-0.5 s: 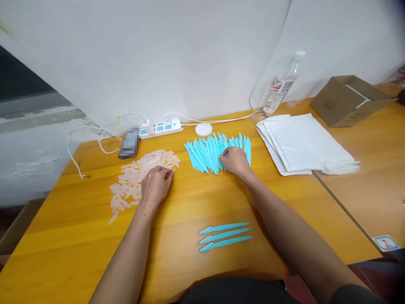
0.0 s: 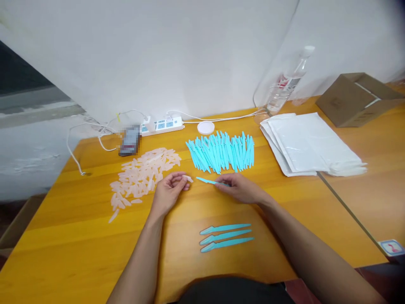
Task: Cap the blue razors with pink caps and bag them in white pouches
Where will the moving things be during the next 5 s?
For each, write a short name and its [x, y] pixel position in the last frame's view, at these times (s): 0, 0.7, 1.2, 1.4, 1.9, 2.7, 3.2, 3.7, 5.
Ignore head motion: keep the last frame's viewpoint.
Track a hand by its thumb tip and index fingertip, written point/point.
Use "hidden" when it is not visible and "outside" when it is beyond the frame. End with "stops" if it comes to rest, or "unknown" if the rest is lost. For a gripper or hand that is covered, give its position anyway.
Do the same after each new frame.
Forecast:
blue razor: [213, 182] [214, 181] [216, 187] [220, 204] [223, 224] stops
blue razor: hidden hidden hidden hidden hidden [215, 183] [215, 186] [217, 189] [223, 219]
pink razor cap: [188, 178] [190, 179] [200, 188] [203, 210] [203, 225] stops
pink razor cap: hidden hidden hidden hidden hidden [175, 183] [192, 185] [201, 190] [204, 219]
left hand: [188, 178]/[186, 175] [187, 180]/[188, 182] [203, 192]/[206, 188] [206, 212]/[212, 207] [178, 203]/[182, 193] [174, 187]/[178, 182] [188, 188]/[189, 185] [195, 189]/[198, 189] [154, 182]/[154, 179]
right hand: [216, 184]/[219, 190] [215, 183]/[216, 191] [215, 188]/[221, 197] [222, 193]/[239, 197] [217, 167]/[222, 169] [223, 189]/[225, 190] [220, 188]/[232, 194] [219, 191]/[225, 198] [220, 155]/[222, 159]

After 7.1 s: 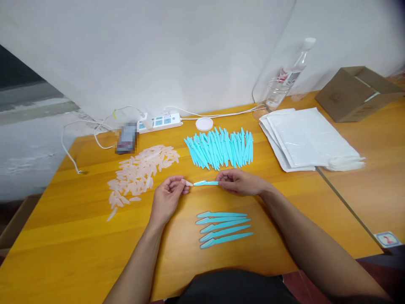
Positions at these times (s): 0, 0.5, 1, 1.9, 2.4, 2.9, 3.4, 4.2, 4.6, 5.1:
blue razor: [213, 183] [218, 196] [222, 210] stops
blue razor: hidden hidden hidden [218, 154] [217, 171] [216, 184] [216, 183] [215, 184] [216, 184] [217, 190]
pink razor cap: [189, 183] [207, 199] [205, 211] stops
pink razor cap: hidden hidden hidden hidden hidden [161, 175] [190, 183] [194, 185] [190, 184] [203, 192]
left hand: [186, 180]/[183, 179] [204, 200]/[203, 202] [205, 210]/[210, 211] [155, 180]/[154, 175] [156, 179]/[154, 175] [166, 181]/[166, 175] [186, 185]/[186, 183] [190, 186]/[188, 183] [187, 185]/[186, 183] [200, 194]/[200, 194]
right hand: [216, 185]/[220, 186] [223, 196]/[225, 200] [227, 204]/[230, 211] [217, 152]/[219, 155] [217, 175]/[221, 175] [221, 187]/[222, 187] [221, 187]/[222, 188] [220, 186]/[222, 188] [220, 186]/[223, 188] [220, 192]/[224, 195]

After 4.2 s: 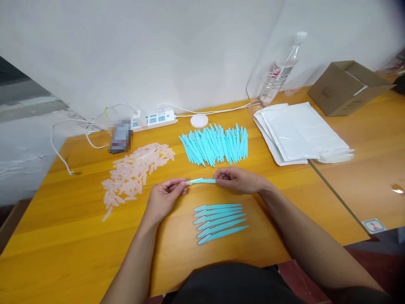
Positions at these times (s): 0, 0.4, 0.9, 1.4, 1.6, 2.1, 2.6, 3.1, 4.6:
blue razor: [211, 181] [211, 180] [213, 186] [217, 202] stops
blue razor: hidden hidden hidden hidden hidden [214, 147] [211, 181] [211, 180] [217, 199]
pink razor cap: [189, 182] [186, 181] [198, 189] [201, 202] stops
pink razor cap: hidden hidden hidden hidden hidden [157, 163] [166, 167] [167, 165] [200, 200]
left hand: [185, 183]/[184, 181] [183, 182]/[182, 180] [195, 191]/[196, 190] [197, 201]/[204, 199] [182, 185]/[186, 179] [157, 164]/[158, 162] [167, 170]/[168, 165] [168, 168]/[170, 167] [184, 186]/[188, 181]
right hand: [215, 183]/[218, 184] [215, 182]/[219, 184] [216, 188]/[219, 191] [221, 195]/[226, 203] [215, 165]/[219, 169] [213, 146]/[212, 148] [217, 183]/[212, 183] [215, 182]/[211, 182] [215, 170]/[217, 171]

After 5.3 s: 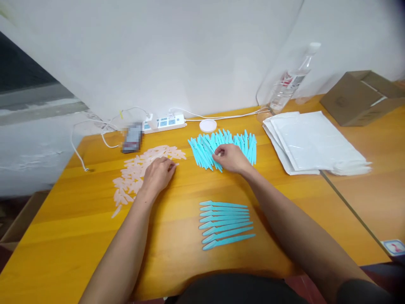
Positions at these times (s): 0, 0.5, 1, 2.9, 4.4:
blue razor: [218, 155] [211, 179] hidden [224, 199] [222, 197]
pink razor cap: [175, 165] [183, 177] [186, 180] [208, 199] [206, 197]
left hand: [175, 166]/[175, 166] [182, 176]/[180, 173] [185, 181]/[184, 176] [208, 197]/[209, 198] [210, 221]/[213, 192]
right hand: [215, 157]/[216, 159] [219, 178]/[215, 183] unknown

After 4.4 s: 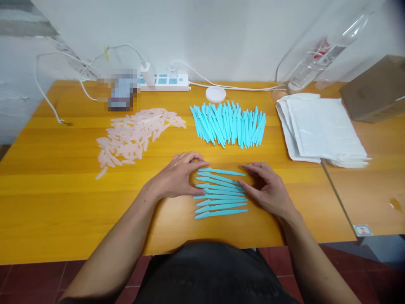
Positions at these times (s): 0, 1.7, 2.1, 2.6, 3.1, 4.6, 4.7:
blue razor: [220, 182] hidden hidden hidden [237, 185] stops
blue razor: [220, 177] hidden hidden hidden [233, 181] stops
blue razor: [221, 171] hidden hidden hidden [234, 178] hidden hidden
white pouch: [332, 129] hidden [293, 184] [293, 183] [299, 183] [271, 162] [272, 163]
left hand: [205, 193]/[211, 165] [250, 183]/[243, 156] [259, 175]/[260, 168] [255, 168]/[257, 148] [228, 174]/[230, 179] [225, 178]/[226, 179] [226, 179]/[225, 182]

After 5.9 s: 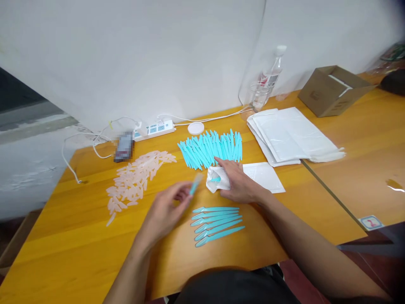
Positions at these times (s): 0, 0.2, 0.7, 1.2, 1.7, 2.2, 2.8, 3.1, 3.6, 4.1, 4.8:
blue razor: [216, 209] [216, 209] [216, 209] [216, 209] [216, 209] [216, 209] [216, 209] [220, 208] [173, 182] [205, 185] hidden
blue razor: [192, 189] [176, 176] [209, 182] [212, 182] [206, 186] hidden hidden hidden hidden hidden hidden
pink razor cap: [199, 210] [199, 210] [199, 210] [199, 210] [199, 210] [199, 210] [199, 210] [182, 197] [154, 176] hidden hidden
pink razor cap: hidden [156, 168] [195, 181] hidden hidden hidden hidden hidden hidden hidden hidden
white pouch: [248, 178] [246, 178] [244, 180] [245, 181] [242, 183] [241, 183] [243, 182] [245, 181] [243, 183] [242, 180] [245, 181]
left hand: [195, 195]/[195, 187] [179, 180]/[160, 163] [201, 182]/[199, 180] [208, 190]/[212, 184] [203, 190]/[207, 185] [203, 187]/[206, 182] [207, 190]/[211, 193] [214, 209]/[216, 213] [180, 183]/[157, 165] [210, 190]/[211, 197] [214, 216]/[215, 219]
right hand: [221, 190]/[213, 159] [220, 192]/[210, 162] [218, 194]/[209, 162] [217, 192]/[208, 162] [215, 200]/[207, 166] [215, 196]/[207, 166] [217, 196]/[207, 167] [219, 191]/[211, 160] [218, 194]/[209, 162] [215, 196]/[205, 165] [218, 195]/[209, 166]

